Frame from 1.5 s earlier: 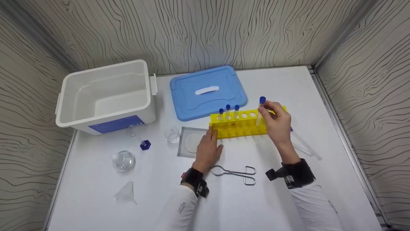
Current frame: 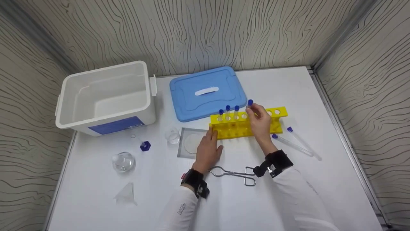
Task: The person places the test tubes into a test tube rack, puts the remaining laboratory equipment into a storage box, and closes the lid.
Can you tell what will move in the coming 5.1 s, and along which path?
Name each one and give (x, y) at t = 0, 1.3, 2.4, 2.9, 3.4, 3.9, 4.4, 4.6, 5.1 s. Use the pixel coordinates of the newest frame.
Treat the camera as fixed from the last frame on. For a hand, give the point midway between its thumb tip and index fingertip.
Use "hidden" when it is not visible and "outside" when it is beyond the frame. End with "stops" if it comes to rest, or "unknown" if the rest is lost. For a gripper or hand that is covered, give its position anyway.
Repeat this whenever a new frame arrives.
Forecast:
clear test tube with blue cap: (293, 146) (293, 146) (293, 146) (293, 146) (293, 146) (289, 145) (289, 146) (287, 145) (282, 134)
right hand: (253, 112) (254, 116) (284, 130) (283, 142) (285, 146) (287, 147) (288, 147) (287, 144) (284, 134)

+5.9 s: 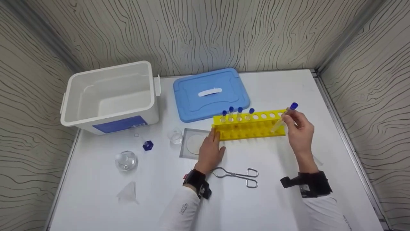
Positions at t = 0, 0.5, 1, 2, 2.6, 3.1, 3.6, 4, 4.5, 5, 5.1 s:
clear test tube with blue cap: (283, 119) (277, 108) (268, 107) (256, 117) stops
right hand: (289, 118) (283, 111) (275, 110) (262, 118) (261, 119) (260, 120) (264, 121) (278, 121) (300, 133) (304, 145) (304, 146)

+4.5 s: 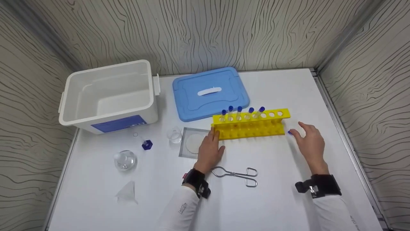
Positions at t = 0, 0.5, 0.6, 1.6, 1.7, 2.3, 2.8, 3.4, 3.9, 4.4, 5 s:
clear test tube with blue cap: (306, 148) (306, 148) (306, 147) (305, 146) (305, 146) (307, 128) (297, 111) (284, 102) (272, 106) (268, 111) (264, 114)
right hand: (300, 132) (304, 145) (303, 145) (302, 144) (303, 143) (310, 126) (303, 109) (290, 104) (279, 107) (275, 112) (272, 116)

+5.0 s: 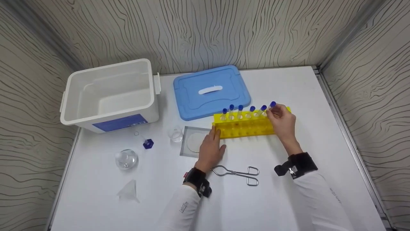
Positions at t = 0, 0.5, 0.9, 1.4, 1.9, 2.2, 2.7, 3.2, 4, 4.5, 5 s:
clear test tube with blue cap: (266, 113) (264, 114) (264, 113) (265, 112) (302, 103) stops
yellow test tube rack: (250, 123) (250, 123) (250, 123) (250, 123) (250, 123) (250, 123) (250, 123) (251, 123) (266, 120) (277, 119) (278, 119)
right hand: (274, 114) (273, 116) (273, 115) (274, 115) (282, 119) (288, 123) (288, 129) (283, 131) (298, 127) (310, 126) (308, 128)

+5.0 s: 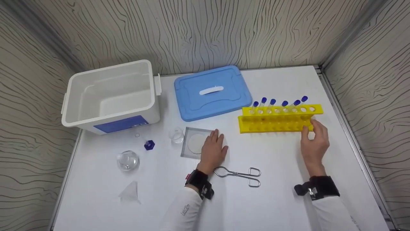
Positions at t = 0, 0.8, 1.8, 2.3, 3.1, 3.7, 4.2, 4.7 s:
yellow test tube rack: (279, 119) (279, 118) (287, 115) (294, 113) (302, 113) stops
blue plastic lid with white handle: (213, 93) (213, 93) (213, 93) (213, 93) (212, 93) (212, 93) (221, 92) (222, 92)
left hand: (229, 146) (229, 145) (229, 148) (225, 145) (214, 127) (210, 124) (217, 126) (215, 130)
right hand: (310, 129) (246, 143) (253, 136) (261, 134) (268, 135) (262, 143) (254, 144) (233, 134)

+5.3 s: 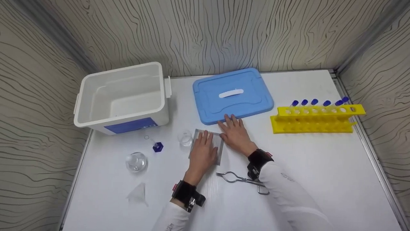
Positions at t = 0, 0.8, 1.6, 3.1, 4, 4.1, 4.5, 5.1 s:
blue plastic lid with white handle: (233, 96) (246, 94) (267, 91) (278, 90) stops
white plastic storage box: (123, 98) (123, 98) (123, 98) (127, 98) (162, 93) (167, 92) (182, 91) (192, 91)
left hand: (219, 146) (211, 149) (169, 126) (156, 118) (192, 116) (196, 116) (210, 117) (222, 117)
right hand: (225, 133) (237, 128) (253, 123) (245, 121) (240, 115) (240, 113) (240, 108) (241, 106)

